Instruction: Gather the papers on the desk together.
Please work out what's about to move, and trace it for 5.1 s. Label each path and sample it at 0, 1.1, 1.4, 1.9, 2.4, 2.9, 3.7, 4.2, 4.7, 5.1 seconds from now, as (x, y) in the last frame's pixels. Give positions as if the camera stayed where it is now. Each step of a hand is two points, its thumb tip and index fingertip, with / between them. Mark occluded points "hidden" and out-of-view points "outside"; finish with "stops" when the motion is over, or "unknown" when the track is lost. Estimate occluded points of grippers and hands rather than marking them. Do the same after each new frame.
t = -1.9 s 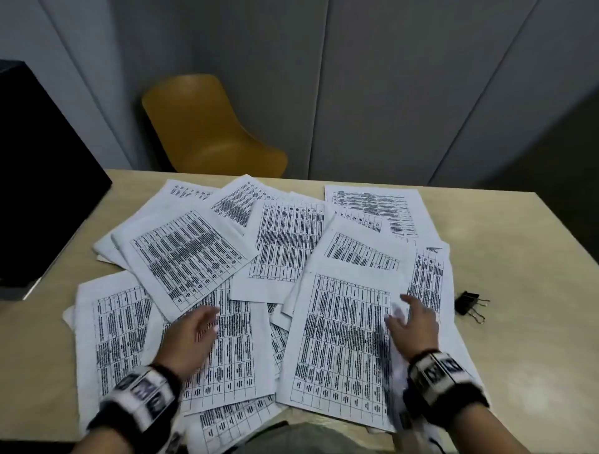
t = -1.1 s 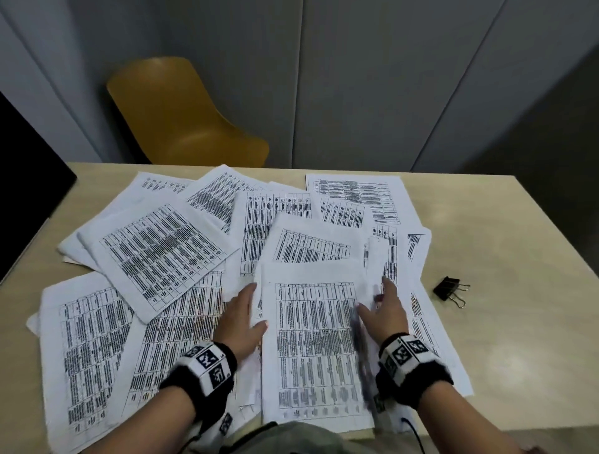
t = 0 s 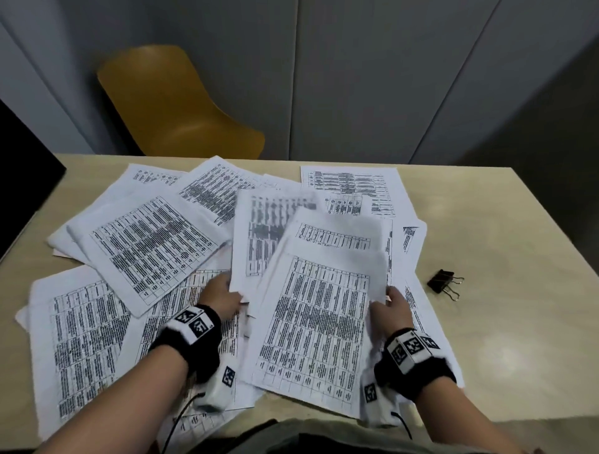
stack of printed papers: (316, 323) (316, 292) (311, 307) (319, 298) (327, 277) (277, 327) (242, 330) stops
printed table sheets: (150, 246) (195, 254) (199, 254) (201, 290) (211, 299) (206, 266) hidden hidden hidden hidden
bunch of printed sheets: (393, 248) (393, 248) (393, 248) (393, 248) (393, 248) (393, 248) (367, 255) (348, 256) (357, 241) (398, 187)
left hand: (237, 296)/(241, 280) (173, 308)/(169, 303) (174, 280)/(143, 287) (162, 311)/(162, 307) (174, 330)/(157, 309) (221, 302)/(214, 296) (201, 321)/(192, 317) (202, 322)/(189, 325) (202, 325)/(192, 324) (200, 325)/(193, 320)
right hand: (374, 303)/(372, 291) (370, 281)/(368, 269) (363, 297)/(360, 285) (371, 290)/(374, 275) (373, 276)/(376, 264) (328, 309)/(326, 289) (384, 281)/(409, 275) (332, 295)/(351, 287) (407, 268)/(403, 260) (450, 242)/(457, 230)

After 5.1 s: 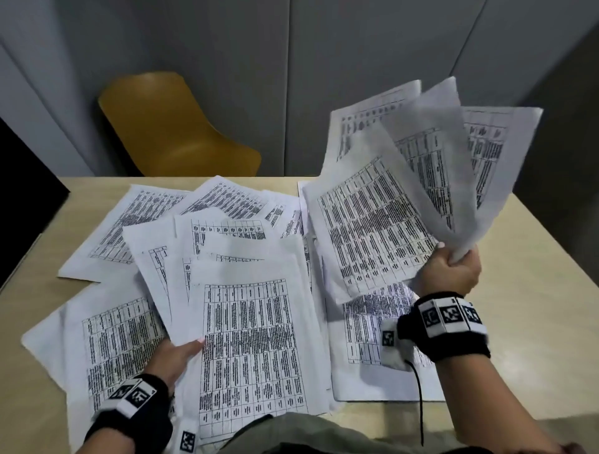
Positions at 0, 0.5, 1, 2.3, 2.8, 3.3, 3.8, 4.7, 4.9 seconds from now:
stack of printed papers: (248, 342) (234, 367) (240, 325) (226, 319) (226, 311) stops
bunch of printed sheets: (393, 197) (294, 289) (252, 310) hidden hidden hidden hidden hidden hidden
printed table sheets: (345, 204) (345, 204) (345, 204) (345, 204) (341, 195) (348, 221) (344, 269) (362, 260) (364, 260)
bunch of printed sheets: hidden hidden (381, 245) (380, 247) (377, 244) (386, 231) stops
left hand: (206, 340)/(198, 335) (201, 324)/(199, 329) (215, 330)/(187, 334) (203, 334)/(179, 345) (206, 331)/(201, 341) (206, 331)/(193, 334) (205, 331)/(179, 338) (208, 335)/(194, 334) (207, 334)/(195, 332)
right hand: (444, 247)/(450, 236) (351, 306)/(355, 295) (318, 323)/(321, 324) (355, 273)/(366, 257) (350, 248)/(364, 236) (363, 274)/(371, 264) (351, 298)/(362, 277) (391, 279)/(387, 276) (377, 269)/(392, 282)

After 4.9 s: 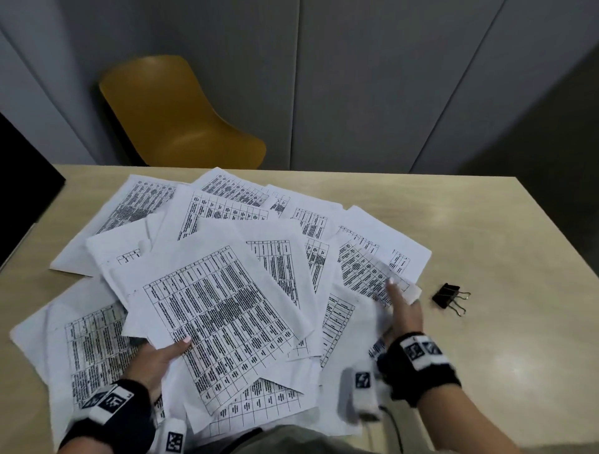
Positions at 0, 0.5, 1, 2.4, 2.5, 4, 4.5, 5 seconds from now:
printed table sheets: (365, 276) (364, 280) (386, 197) hidden hidden hidden hidden hidden
bunch of printed sheets: (388, 243) hidden hidden (373, 265) (376, 263) (400, 251) (389, 221) (307, 231)
left hand: (197, 338)/(186, 334) (198, 343)/(187, 339) (201, 334)/(171, 340) (193, 347)/(193, 350) (192, 344)/(183, 358) (194, 342)/(193, 345) (197, 342)/(195, 356) (196, 342)/(194, 350)
right hand: (380, 275)/(395, 289) (387, 305)/(391, 300) (420, 249)/(428, 254) (347, 290)/(361, 280) (379, 290)/(403, 282) (408, 298)/(411, 297) (432, 254)/(424, 263) (360, 248)/(354, 254)

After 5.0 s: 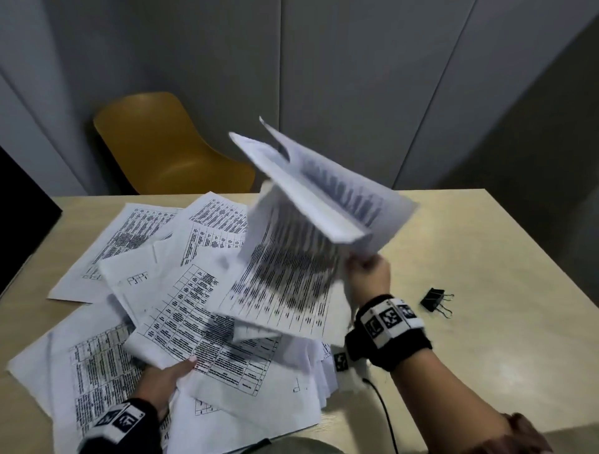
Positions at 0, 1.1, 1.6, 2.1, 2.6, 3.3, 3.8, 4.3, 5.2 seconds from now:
stack of printed papers: (215, 332) (287, 342) (290, 350) (300, 332) (299, 337) (296, 343) (294, 344) (299, 341) (292, 337)
printed table sheets: (98, 370) (98, 370) (98, 370) (143, 376) (162, 385) (161, 387) (152, 411) (80, 401) (280, 339)
left hand: (199, 360)/(196, 369) (211, 330)/(222, 330) (235, 343)/(232, 335) (155, 370)/(104, 359) (129, 369)/(54, 376) (146, 376)/(107, 392) (115, 403)/(124, 397) (23, 370)/(30, 403) (238, 312)/(226, 326)
right hand: (350, 257)/(345, 264) (335, 318)/(331, 295) (331, 339)/(337, 334) (338, 325)/(340, 321) (340, 324)/(341, 325) (340, 327)/(348, 328) (337, 328)/(348, 333) (337, 331)/(350, 328) (331, 340)/(338, 330)

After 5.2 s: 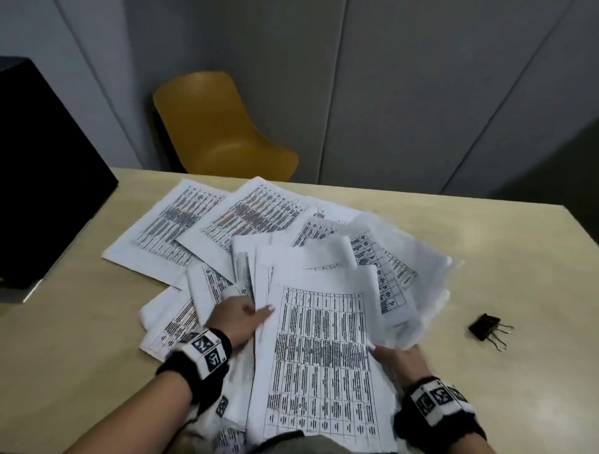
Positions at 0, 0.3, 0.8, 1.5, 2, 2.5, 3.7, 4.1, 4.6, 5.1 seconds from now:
stack of printed papers: (323, 342) (336, 331) (343, 325) (345, 328) (342, 328) (338, 326) (361, 328) (334, 335) (332, 316) (341, 308)
printed table sheets: (168, 229) (166, 228) (180, 228) (209, 256) (222, 263) (229, 269) (260, 138) (299, 250) (323, 255) hidden
bunch of printed sheets: hidden hidden hidden hidden hidden (185, 312) (185, 312) (185, 312) (185, 312) (216, 307)
left hand: (272, 306)/(258, 319) (236, 277)/(229, 256) (215, 310)/(210, 286) (198, 286)/(180, 276) (202, 299)/(168, 284) (235, 327)/(232, 322) (215, 218)/(219, 221) (265, 300)/(261, 286) (286, 311)/(287, 289) (208, 295)/(163, 289)
right hand: (364, 351)/(373, 341) (379, 339)/(384, 335) (388, 330)/(388, 329) (391, 335)/(388, 332) (389, 334)/(385, 334) (389, 335)/(391, 337) (386, 339)/(390, 341) (381, 340)/(387, 337) (378, 332)/(384, 331) (384, 336)/(390, 335)

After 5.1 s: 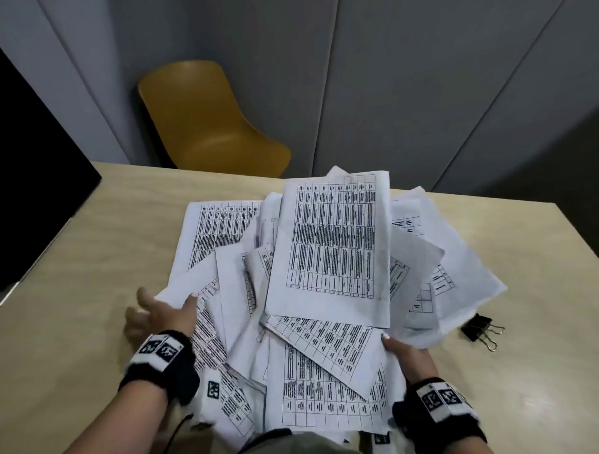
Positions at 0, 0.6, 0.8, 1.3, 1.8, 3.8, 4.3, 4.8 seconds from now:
stack of printed papers: (332, 309) (328, 314) (328, 315) (326, 317) (324, 320) hidden (322, 315) (329, 307)
bunch of printed sheets: (201, 314) (211, 292) (218, 289) (211, 304) (215, 302) (284, 278) (310, 281) hidden
printed table sheet: (215, 229) (215, 229) (215, 229) (215, 229) (215, 229) (215, 229) (215, 229) (195, 276)
left hand: (196, 297)/(148, 291) (215, 295)/(188, 284) (230, 295)/(210, 290) (185, 323)/(173, 316) (203, 313)/(183, 309) (223, 305)/(216, 298) (253, 297)/(239, 292) (199, 301)/(141, 275)

